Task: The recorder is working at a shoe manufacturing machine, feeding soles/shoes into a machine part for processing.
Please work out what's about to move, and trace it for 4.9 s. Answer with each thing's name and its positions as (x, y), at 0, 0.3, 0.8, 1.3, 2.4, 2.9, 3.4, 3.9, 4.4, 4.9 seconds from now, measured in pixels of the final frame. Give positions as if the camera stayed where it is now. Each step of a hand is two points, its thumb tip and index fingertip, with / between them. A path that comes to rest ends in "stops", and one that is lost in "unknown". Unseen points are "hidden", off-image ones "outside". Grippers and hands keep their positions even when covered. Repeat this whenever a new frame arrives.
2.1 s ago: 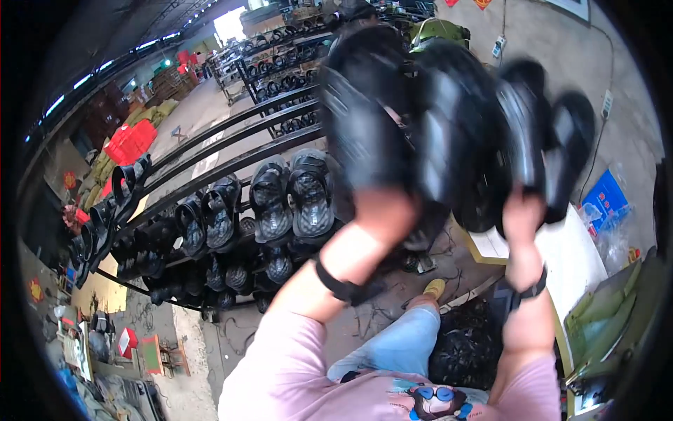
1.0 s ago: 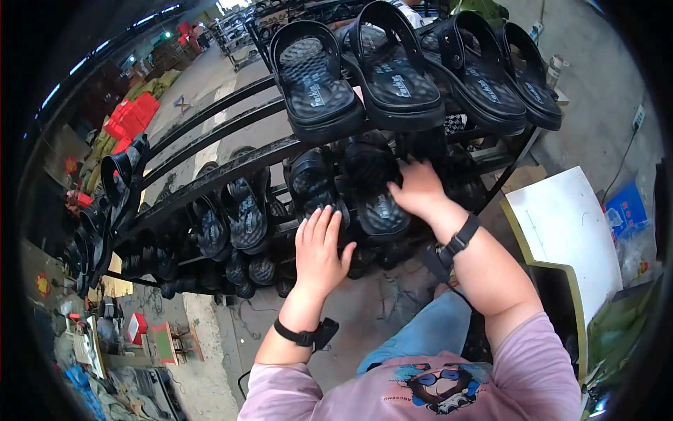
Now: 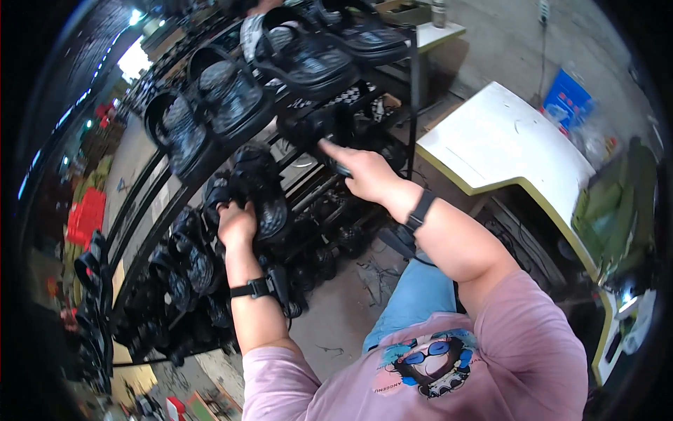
black strapped sandal: (223, 200) (220, 193) (213, 199) (215, 193) (419, 133) (465, 142) stops
black strapped sandal: (261, 192) (260, 194) (250, 196) (247, 203) (466, 155) (492, 131) (500, 140) stops
black strapped sandal: (313, 132) (441, 168) (526, 158) (524, 144) (534, 155) stops
black strapped sandal: hidden hidden hidden hidden hidden hidden hidden hidden (412, 245) (594, 201)
left hand: (248, 201)/(232, 205) (242, 202)/(225, 206) (232, 205)/(214, 205) (231, 204)/(214, 205) (461, 164)/(447, 171) (518, 172)/(504, 146) (403, 236)/(403, 239) (387, 232)/(389, 232) (383, 282)/(384, 268) (562, 226)/(561, 217)
right hand: (353, 174)/(322, 154) (478, 218)/(467, 181) (541, 225)/(545, 184) (508, 170)/(514, 150) (534, 223)/(538, 211) (531, 187)/(543, 171) (465, 213)/(461, 205) (446, 233)/(448, 223) (466, 241)/(471, 225) (560, 263)/(570, 261)

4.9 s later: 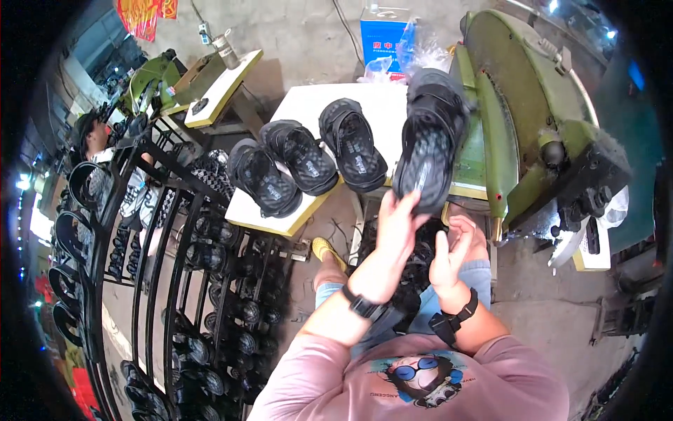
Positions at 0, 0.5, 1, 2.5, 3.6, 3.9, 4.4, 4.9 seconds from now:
black strapped sandal: (263, 179) (260, 175) (412, 312) (457, 261) (478, 271) (460, 267) (475, 264) (497, 263)
black strapped sandal: (429, 142) (392, 125) (399, 131) stops
left hand: (416, 193)/(413, 181) (289, 202)/(258, 182) (414, 348)/(410, 318) (440, 269)/(442, 214) (444, 288)/(431, 256) (367, 257)/(383, 231) (476, 275)/(466, 252) (474, 272)/(467, 251)
right hand: (439, 232)/(453, 222) (368, 152)/(387, 124) (409, 325)/(421, 274) (442, 294)/(441, 262) (455, 325)/(455, 297) (473, 288)/(474, 264) (448, 278)/(475, 250) (509, 279)/(518, 248)

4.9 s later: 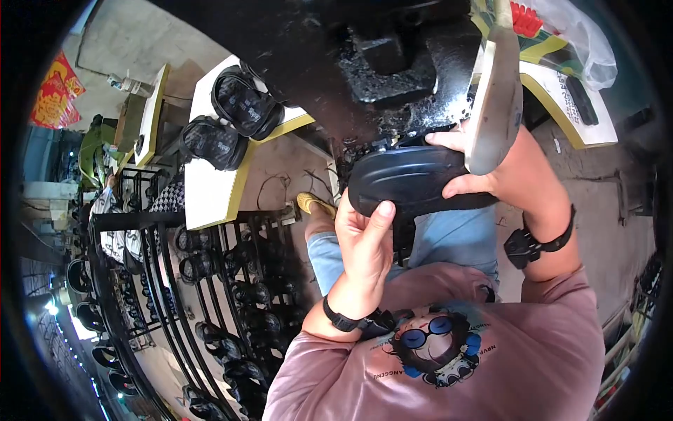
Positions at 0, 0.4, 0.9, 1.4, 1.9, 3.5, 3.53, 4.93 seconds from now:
black strapped sandal: (415, 181) (194, 233) (190, 193) stops
black strapped sandal: (214, 143) (214, 143) (204, 145) (360, 252) (458, 179) (421, 183) (417, 183) (399, 185)
left hand: (388, 202)/(376, 174) (229, 255)/(197, 256) (239, 170)/(222, 161) (385, 282)/(368, 212) (436, 203)/(421, 166) (430, 229)/(424, 180) (423, 224)/(415, 177) (388, 204)/(365, 180)
right hand: (452, 194)/(454, 146) (414, 220)/(414, 177) (365, 246)/(353, 216) (401, 285)/(394, 225) (520, 231)/(478, 196) (416, 188)/(423, 123) (411, 190)/(420, 124) (391, 220)/(420, 167)

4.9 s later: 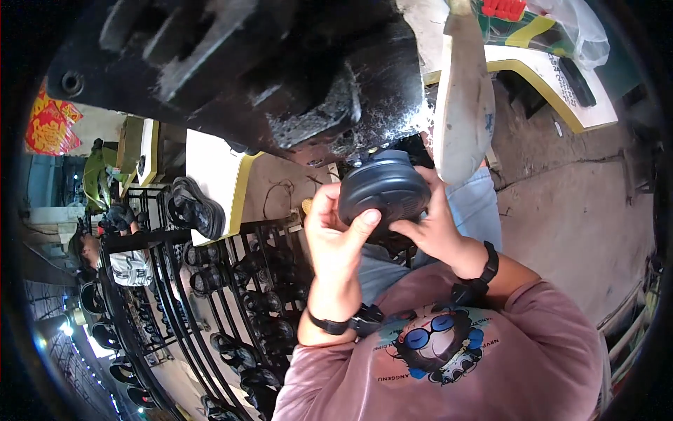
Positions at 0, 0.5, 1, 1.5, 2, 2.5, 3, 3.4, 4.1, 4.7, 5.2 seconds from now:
black strapped sandal: (384, 192) (386, 198) (209, 167) (207, 173) stops
black strapped sandal: (232, 124) (232, 124) (232, 124) (261, 187) (443, 199) (417, 180) (337, 205) (382, 205) (395, 202) (344, 205) (384, 196)
left hand: (378, 210)/(354, 187) (340, 209)/(328, 180) (238, 190)/(225, 167) (305, 224)/(294, 210) (436, 215)/(430, 187) (352, 228)/(354, 185) (244, 210)/(209, 174) (367, 235)/(342, 197) (371, 234)/(346, 195) (222, 213)/(229, 194) (381, 213)/(359, 182)
right hand: (387, 223)/(412, 167) (417, 208)/(425, 150) (402, 199)/(409, 159) (360, 239)/(356, 189) (461, 276)/(474, 237) (503, 189)/(483, 143) (364, 245)/(356, 201) (384, 221)/(400, 161) (411, 281)/(410, 258) (361, 232)/(354, 200) (393, 231)/(417, 171)

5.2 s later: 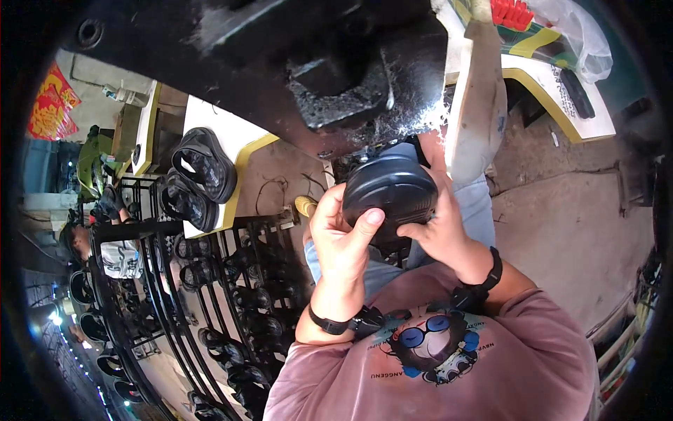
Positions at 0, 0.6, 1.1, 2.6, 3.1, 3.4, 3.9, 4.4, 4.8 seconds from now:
black strapped sandal: (389, 195) (370, 213) (228, 118) (224, 126) stops
black strapped sandal: (263, 82) (263, 82) (263, 82) (469, 167) (359, 201) (359, 201) (386, 207) (390, 188) (415, 187)
left hand: (383, 212)/(362, 180) (328, 202)/(304, 174) (283, 127)/(275, 114) (442, 193)/(437, 167) (273, 240)/(283, 192) (315, 215)/(273, 156) (372, 243)/(340, 203) (393, 221)/(378, 177) (343, 222)/(340, 182)
right hand: (392, 231)/(419, 173) (398, 217)/(401, 171) (425, 191)/(420, 168) (544, 182)/(516, 155) (437, 210)/(432, 186) (391, 226)/(387, 175) (407, 215)/(406, 186) (393, 212)/(421, 166) (451, 220)/(433, 174)

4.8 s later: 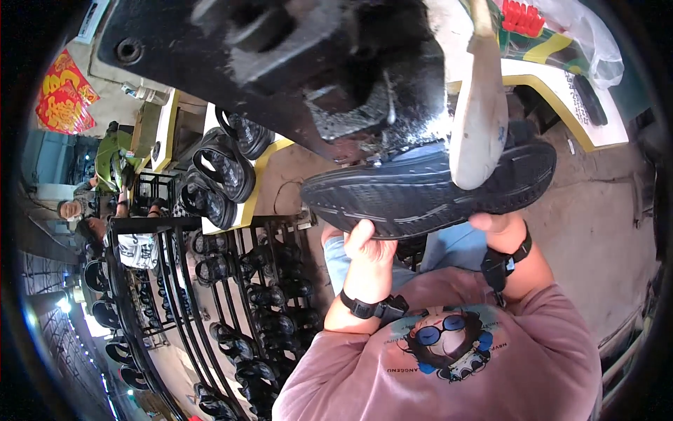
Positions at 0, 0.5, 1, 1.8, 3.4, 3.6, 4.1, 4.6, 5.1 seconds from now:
black strapped sandal: (207, 199) (207, 199) (207, 199) (207, 199) (185, 342) (180, 337) stops
black strapped sandal: (224, 165) (224, 165) (224, 165) (224, 165) (179, 317) (176, 311) stops
black strapped sandal: (244, 134) (244, 134) (244, 134) (244, 134) (177, 287) (167, 284) stops
black strapped sandal: (426, 192) (375, 201) (405, 200) (265, 94) (172, 260) (165, 251) stops
pair of black strapped sandals: hidden hidden hidden hidden (219, 365) (219, 365) (244, 351) (282, 302) (220, 167)
pair of black strapped sandals: hidden hidden hidden hidden hidden hidden hidden (338, 219) (285, 84)
left hand: (356, 224)/(355, 184) (319, 193)/(306, 173) (396, 213)/(378, 189) (313, 132)/(302, 111) (201, 317)/(195, 317) (243, 341)/(237, 345) (247, 343)/(240, 351) (306, 304)/(301, 301) (240, 156)/(227, 156)
right hand: (460, 225)/(444, 180) (363, 235)/(355, 205) (420, 224)/(436, 177) (345, 229)/(338, 205) (192, 258)/(178, 253) (236, 266)/(224, 264) (215, 273)/(209, 265) (343, 247)/(356, 243) (296, 101)/(292, 70)

